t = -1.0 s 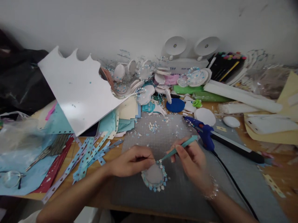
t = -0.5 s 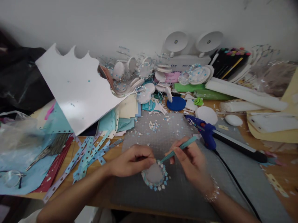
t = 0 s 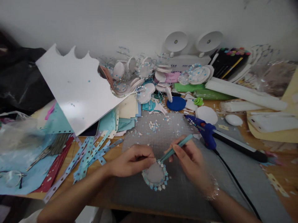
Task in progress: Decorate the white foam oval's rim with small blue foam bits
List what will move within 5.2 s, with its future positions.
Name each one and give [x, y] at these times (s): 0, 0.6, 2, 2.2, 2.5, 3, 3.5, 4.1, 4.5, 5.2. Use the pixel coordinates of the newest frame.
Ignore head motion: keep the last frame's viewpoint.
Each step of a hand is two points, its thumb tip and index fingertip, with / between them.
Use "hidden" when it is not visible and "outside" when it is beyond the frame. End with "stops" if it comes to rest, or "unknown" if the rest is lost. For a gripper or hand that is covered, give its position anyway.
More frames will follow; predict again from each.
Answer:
white foam oval with blue-decorated rim: [155, 174] [155, 174] [151, 204] [155, 196] [160, 167] [159, 164] stops
teal tweezers: [176, 148] [172, 149] [170, 144] [168, 143] [178, 140] [182, 149] [179, 154] [178, 154] [177, 153] [176, 151]
left hand: [156, 161]/[147, 169] [157, 160]/[146, 169] [160, 186]/[145, 188] [160, 179]/[146, 182] [158, 158]/[151, 168] [151, 146]/[153, 145] [151, 150]/[153, 151] [149, 151]/[150, 157] [151, 155]/[152, 162] [151, 153]/[153, 158]
right hand: [174, 144]/[173, 146] [171, 146]/[170, 148] [160, 140]/[159, 142] [159, 141]/[158, 143] [171, 139]/[177, 143] [178, 149]/[186, 150] [174, 155]/[181, 157] [174, 157]/[183, 158] [179, 150]/[185, 151] [175, 149]/[183, 150]

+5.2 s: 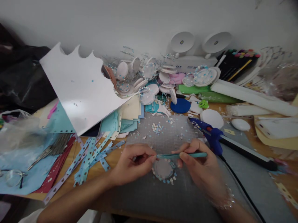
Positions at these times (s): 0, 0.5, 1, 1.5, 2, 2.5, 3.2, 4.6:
teal tweezers: [182, 156] [189, 151] [155, 165] [151, 171] [157, 179] [188, 170] [192, 166] [196, 166]
large white foam sheet with scalloped edge: [81, 90] [81, 90] [81, 90] [81, 90] [81, 90] [78, 88] [71, 43] [83, 47]
left hand: [156, 157]/[157, 163] [155, 155]/[159, 160] [160, 155]/[158, 168] [153, 151]/[146, 164] [158, 154]/[149, 170] [100, 126]/[88, 109] [104, 70]/[100, 62] unknown
right hand: [181, 154]/[189, 155] [186, 150]/[194, 153] [163, 178]/[152, 180] [160, 178]/[149, 176] [161, 182]/[150, 174] [186, 166]/[178, 163] [192, 162]/[183, 161] [193, 163]/[186, 160]

